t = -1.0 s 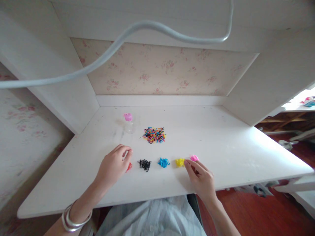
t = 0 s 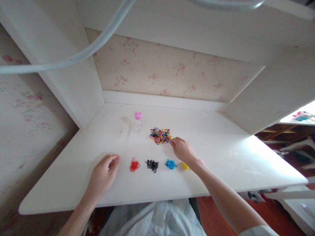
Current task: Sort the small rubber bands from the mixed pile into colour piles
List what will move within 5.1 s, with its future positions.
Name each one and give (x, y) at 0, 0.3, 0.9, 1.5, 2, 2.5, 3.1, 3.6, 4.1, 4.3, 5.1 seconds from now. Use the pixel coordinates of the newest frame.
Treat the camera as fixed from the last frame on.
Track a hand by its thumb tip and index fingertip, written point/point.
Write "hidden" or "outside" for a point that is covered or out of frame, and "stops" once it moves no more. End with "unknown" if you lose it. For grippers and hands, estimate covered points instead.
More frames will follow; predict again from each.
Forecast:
small blue rubber band: (170, 140) (173, 141) (174, 162) hidden hidden hidden hidden hidden hidden hidden hidden
small yellow rubber band: hidden hidden hidden hidden hidden hidden (160, 132) (187, 160) hidden hidden hidden
left hand: (119, 160)/(119, 160) (120, 160)/(120, 159) (122, 160)/(121, 159) (126, 159)/(125, 159) (157, 144)/(156, 145) (164, 138)/(161, 138) (161, 133)/(159, 134) (187, 154)/(184, 158) (186, 152)/(182, 157) (169, 146)/(169, 150) (124, 160)/(125, 159)
right hand: (171, 142)/(170, 144) (176, 141)/(174, 144) (177, 163)/(175, 167) (182, 167)/(180, 169) (201, 168)/(198, 168) (201, 171)/(198, 169) (201, 171)/(198, 169) (201, 171)/(197, 170) (201, 171)/(198, 170) (201, 169)/(197, 169) (164, 138)/(161, 135)

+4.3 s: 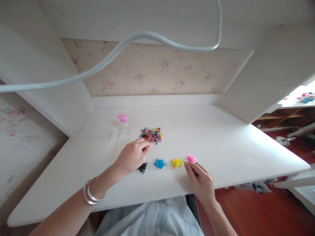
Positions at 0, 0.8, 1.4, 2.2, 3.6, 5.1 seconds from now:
small yellow rubber band: hidden hidden (155, 132) (177, 160) hidden hidden
small red rubber band: hidden hidden hidden hidden (146, 141) (116, 170)
left hand: (150, 146)/(152, 150) (108, 164)/(111, 163) (109, 165)/(112, 164) (112, 165)/(114, 165) (147, 142)/(146, 144) (114, 171)/(115, 175)
right hand: (187, 166)/(184, 166) (150, 138)/(149, 135) (156, 134)/(155, 133) (181, 164)/(177, 160) (192, 164)/(190, 159) (188, 161)/(187, 158)

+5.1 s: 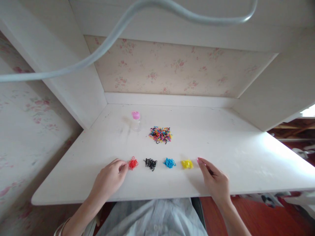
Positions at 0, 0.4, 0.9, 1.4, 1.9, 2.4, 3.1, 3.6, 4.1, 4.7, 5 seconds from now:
small red rubber band: hidden hidden (167, 135) (169, 134) (133, 158) (129, 160) hidden hidden hidden hidden hidden
small red rubber band: hidden hidden hidden hidden hidden hidden hidden hidden (155, 134) (141, 142) (129, 160)
left hand: (126, 165)/(127, 169) (118, 162)/(118, 163) (117, 163)/(118, 164) (118, 163)/(119, 164) (118, 163)/(120, 164) (122, 164)/(124, 165) (126, 158)/(128, 160) (152, 139)/(153, 140) (155, 134)/(154, 135) (138, 143)/(138, 144) (126, 161)/(126, 161)
right hand: (200, 163)/(199, 160) (176, 142)/(173, 142) (169, 137)/(168, 138) (172, 134)/(170, 135) (138, 158)/(139, 164) (135, 158)/(136, 162) (181, 165)/(176, 162) (201, 166)/(198, 161) (201, 167)/(199, 162) (200, 167)/(198, 163) (199, 167)/(197, 162)

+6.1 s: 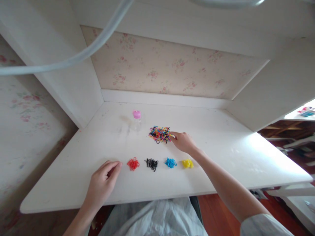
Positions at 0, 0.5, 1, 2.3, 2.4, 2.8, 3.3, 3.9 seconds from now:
small black rubber band: hidden (169, 133) (174, 135) (148, 167) hidden hidden hidden hidden
small black rubber band: hidden hidden hidden hidden hidden hidden (158, 141) (152, 153)
left hand: (121, 166)/(121, 167) (121, 167)/(122, 168) (121, 167)/(123, 167) (122, 167)/(123, 169) (123, 167)/(123, 169) (148, 156)/(147, 159) (159, 142)/(157, 143) (150, 155)/(150, 156)
right hand: (171, 136)/(169, 134) (171, 134)/(170, 135) (176, 132)/(175, 135) (152, 170)/(152, 172) (158, 173)/(157, 174) (190, 170)/(189, 169) (190, 174)/(187, 173) (189, 174)/(187, 172)

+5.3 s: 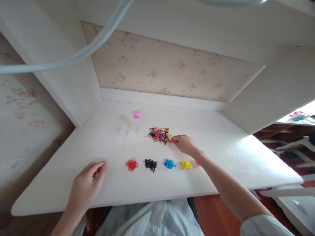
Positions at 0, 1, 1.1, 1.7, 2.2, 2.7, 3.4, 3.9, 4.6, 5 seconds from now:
small red rubber band: (170, 140) (131, 161) (130, 161) hidden hidden hidden hidden hidden hidden hidden
small blue rubber band: hidden hidden hidden hidden hidden (155, 139) (155, 141) (170, 162) (167, 163) hidden
left hand: (107, 166)/(107, 166) (109, 168)/(110, 167) (109, 168)/(110, 167) (112, 164)/(112, 164) (152, 148)/(151, 150) (156, 140)/(154, 142) (154, 139)/(150, 140) (167, 164)/(163, 168) (157, 162)/(155, 166) (113, 162)/(111, 164)
right hand: (173, 140)/(172, 142) (137, 156)/(137, 160) (137, 158)/(136, 161) (174, 160)/(168, 160) (194, 169)/(190, 165) (194, 172)/(190, 167) (193, 172)/(189, 167) (193, 172)/(188, 167) (192, 172)/(188, 168) (170, 160)/(167, 159)

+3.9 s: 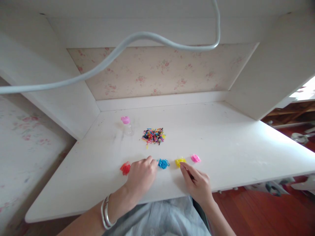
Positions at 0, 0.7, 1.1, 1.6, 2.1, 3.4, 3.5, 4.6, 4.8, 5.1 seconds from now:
small yellow rubber band: (147, 146) (147, 146) (147, 146) (147, 148) (182, 156) hidden hidden hidden hidden hidden
left hand: (156, 164)/(154, 168) (146, 164)/(145, 168) (104, 168)/(105, 170) (102, 174)/(104, 174) (105, 173)/(105, 174) (143, 141)/(143, 141) (144, 140)/(143, 140) (135, 139)/(138, 139) (134, 139)/(136, 142) (132, 141)/(134, 144)
right hand: (183, 170)/(180, 165) (183, 169)/(180, 166) (158, 159)/(156, 159) (146, 148)/(150, 152) (182, 158)/(180, 156) (196, 168)/(194, 164) stops

